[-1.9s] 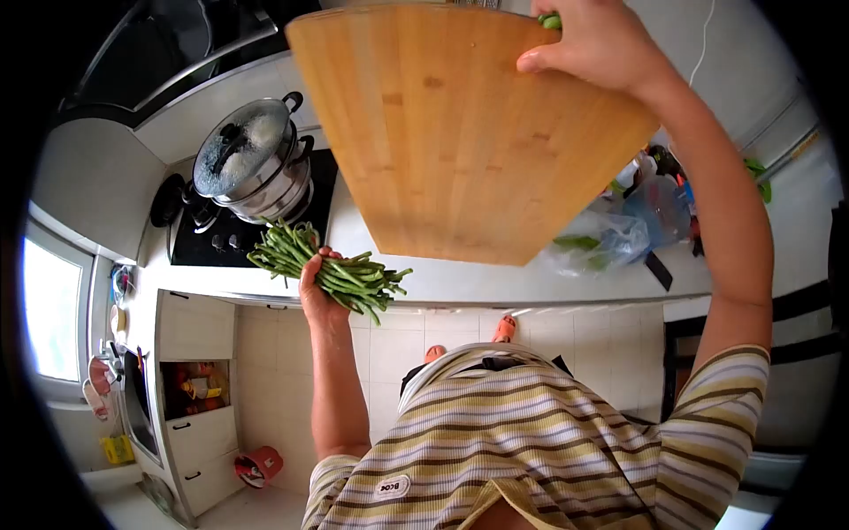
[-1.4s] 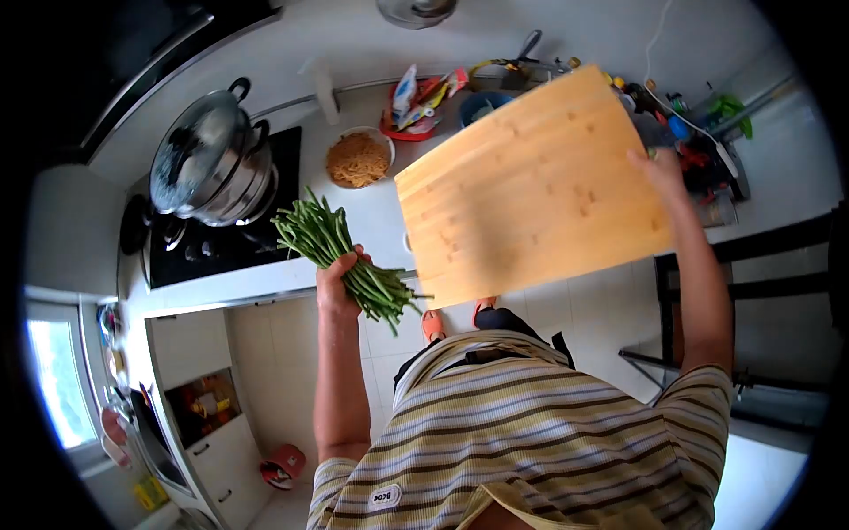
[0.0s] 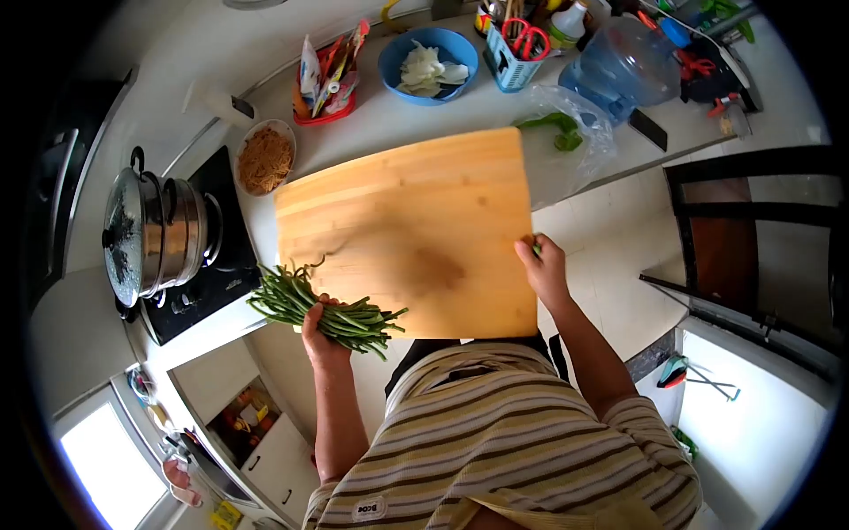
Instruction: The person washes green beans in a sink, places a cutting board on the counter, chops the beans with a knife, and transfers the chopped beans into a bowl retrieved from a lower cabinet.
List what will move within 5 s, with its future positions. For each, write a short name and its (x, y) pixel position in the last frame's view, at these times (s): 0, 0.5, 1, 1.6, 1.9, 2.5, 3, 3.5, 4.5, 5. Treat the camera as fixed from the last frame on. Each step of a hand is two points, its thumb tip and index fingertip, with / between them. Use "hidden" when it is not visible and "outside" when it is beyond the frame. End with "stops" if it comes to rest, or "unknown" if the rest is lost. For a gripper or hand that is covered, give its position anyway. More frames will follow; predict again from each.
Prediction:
wooden cutting board: (409, 241) (386, 235) (420, 214) stops
bunch of green beans: (325, 311) (329, 277) (370, 241) (372, 223) (374, 220) (385, 210) (382, 207) (380, 213) stops
steel cleaver: hidden hidden hidden hidden hidden hidden hidden outside (445, 115) (462, 188)
left hand: (319, 306)/(321, 300) (324, 269)/(332, 265) (373, 217)/(374, 217) (390, 232)/(385, 228) (414, 229)/(388, 190) (414, 212)/(397, 159) (416, 199)/(401, 156) (405, 200)/(400, 162) (411, 209)/(397, 174) (424, 216)/(403, 166)
right hand: (518, 244)/(525, 248) (490, 224)/(501, 229) (476, 184)/(479, 176) (419, 204)/(400, 182) (422, 199)/(391, 170) (442, 150)/(425, 145) (417, 146)/(407, 148) outside (502, 171)/(491, 142) (489, 231)/(496, 214)

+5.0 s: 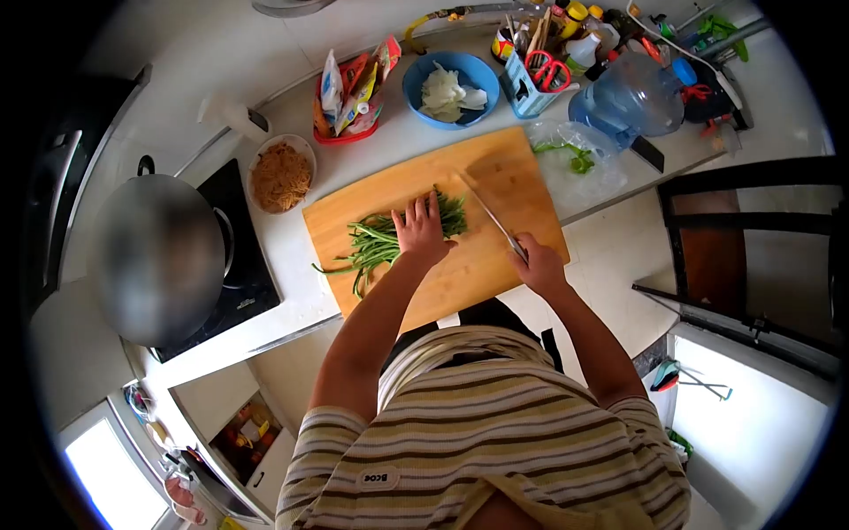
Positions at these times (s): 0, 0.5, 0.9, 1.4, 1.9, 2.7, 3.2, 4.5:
steel cleaver: (488, 215) (486, 209) (474, 217) (457, 223) (467, 212) (438, 202) (438, 190) (436, 224)
left hand: (449, 240)/(429, 192) (456, 227)/(457, 197) (449, 236)/(437, 193) (445, 237)/(421, 193) (441, 240)/(409, 186) (423, 226)/(412, 198) (433, 231)/(410, 193) (428, 246)/(400, 197)
right hand: (514, 255)/(519, 240) (514, 246)/(516, 239) (504, 260)/(505, 255) (480, 269)/(482, 262) (494, 259)/(495, 251) (460, 244)/(461, 230) (464, 236)/(463, 209) (462, 280)/(461, 257)

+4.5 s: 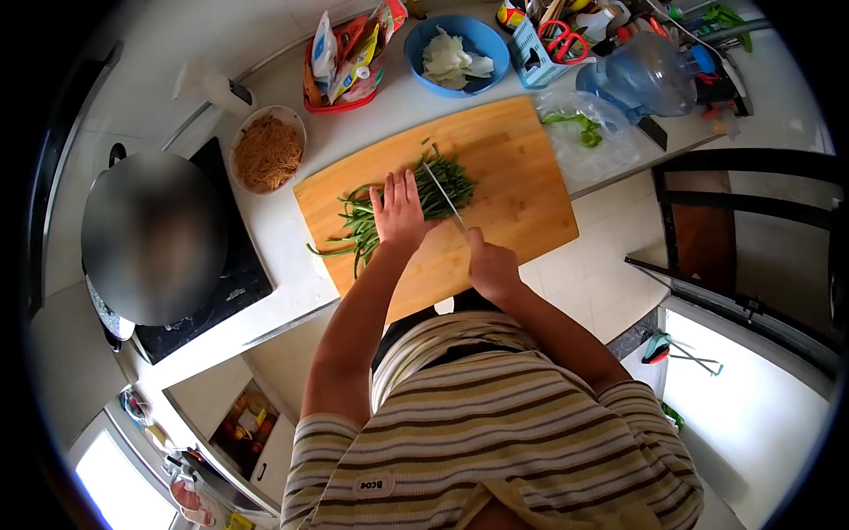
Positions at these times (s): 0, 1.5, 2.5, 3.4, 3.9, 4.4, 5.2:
steel cleaver: (447, 199) (412, 187) (398, 208) (392, 192) (376, 217) (365, 204) (356, 226)
left hand: (437, 222)/(407, 170) (413, 221)/(391, 185) (398, 238)/(370, 194) (391, 227)/(359, 193) (385, 245)/(349, 209) (384, 239)/(351, 210) (370, 252)/(340, 225)
right hand: (475, 259)/(475, 234) (444, 240)/(440, 216) (431, 260)/(428, 236) (425, 238)/(423, 208) (415, 259)/(410, 237) (399, 241)/(399, 228) (397, 269)/(390, 245)

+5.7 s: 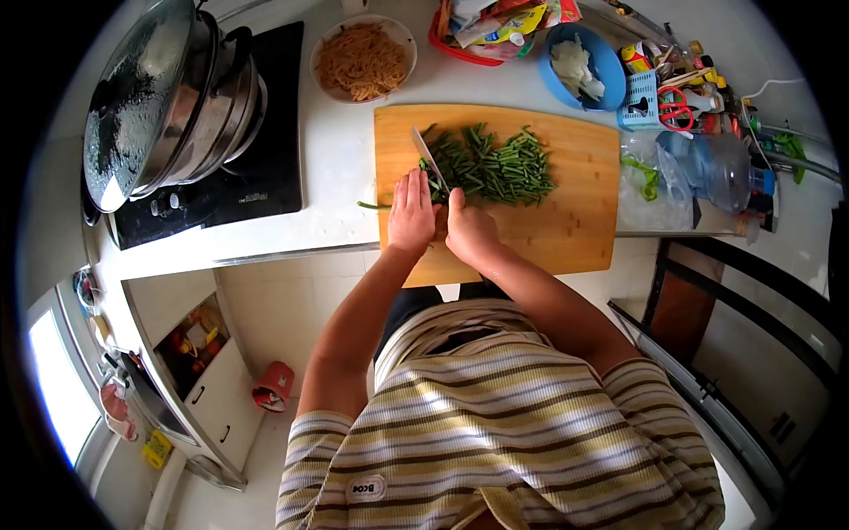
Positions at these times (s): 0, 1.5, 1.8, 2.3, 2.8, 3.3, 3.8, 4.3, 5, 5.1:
steel cleaver: (432, 164) (409, 214) (402, 206) (446, 192) (433, 208) (433, 223) (419, 225) (424, 240) (593, 186) (594, 184)
left hand: (439, 208)/(421, 172) (398, 228)/(395, 213) (400, 224)/(399, 216) (422, 204)/(417, 196) (420, 217)/(419, 210) (402, 242)/(396, 231) (404, 235)/(404, 230) (397, 239)/(395, 229) (426, 182)/(410, 154) (423, 171)/(412, 151)
right hand: (457, 227)/(460, 197) (452, 259)/(444, 233) (442, 254)/(437, 229) (478, 235)/(475, 214) (482, 247)/(471, 227) (483, 253)/(473, 233) (464, 265)/(452, 235) (470, 271)/(460, 252) (597, 212)/(596, 209) (600, 209)/(599, 209)

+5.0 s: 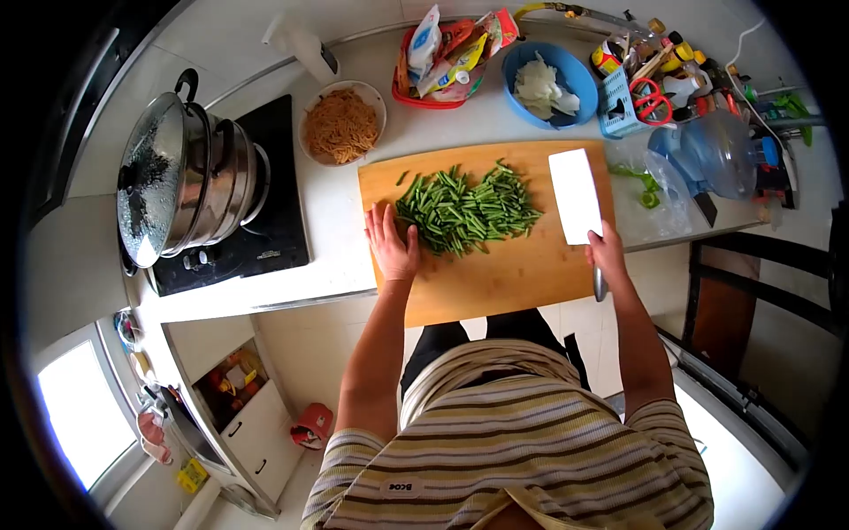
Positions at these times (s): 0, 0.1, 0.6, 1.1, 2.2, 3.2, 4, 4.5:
steel cleaver: (578, 205) (580, 203) (574, 195) (575, 196) (575, 207) (577, 215) (588, 251) hidden
white cabinet door with black handle: hidden hidden hidden hidden hidden hidden (410, 301) (411, 279)
left hand: (408, 229)/(388, 206) (403, 220)/(389, 203) (407, 194)/(402, 191) (405, 194)/(404, 187) (542, 183)/(541, 184) (390, 315)/(376, 274) (414, 332)/(415, 307) (448, 290)/(453, 271)
right hand: (587, 232)/(586, 229) (591, 228)/(590, 228) (586, 219)/(586, 218) (583, 221)/(585, 221) (588, 249)/(590, 244) (568, 278)/(571, 271) (446, 379)/(444, 376) (445, 336)/(445, 330)

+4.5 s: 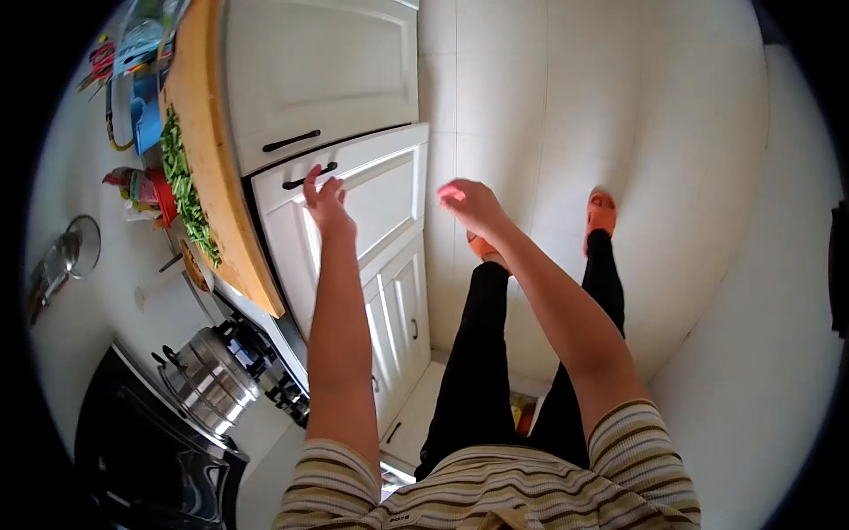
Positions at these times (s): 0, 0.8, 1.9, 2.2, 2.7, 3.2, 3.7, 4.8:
white cabinet door with black handle: (358, 219) (412, 310) stops
shallow white bowl: hidden (310, 224) (294, 216) (293, 216) (300, 226) (366, 213) (376, 216) (163, 339)
left hand: (339, 181)/(319, 168) (312, 245)/(333, 237) (310, 245)/(313, 237) (314, 246)/(315, 239) (299, 248)/(300, 240) (316, 246)/(317, 238) (326, 238)/(331, 232) (216, 367)/(223, 353)
right hand: (442, 199)/(441, 193) (442, 252)/(435, 248) (313, 216)/(315, 212) (312, 220)/(315, 219) (323, 229)/(327, 225) (410, 218)/(416, 218) (436, 228)/(446, 231) (156, 110)/(149, 93)

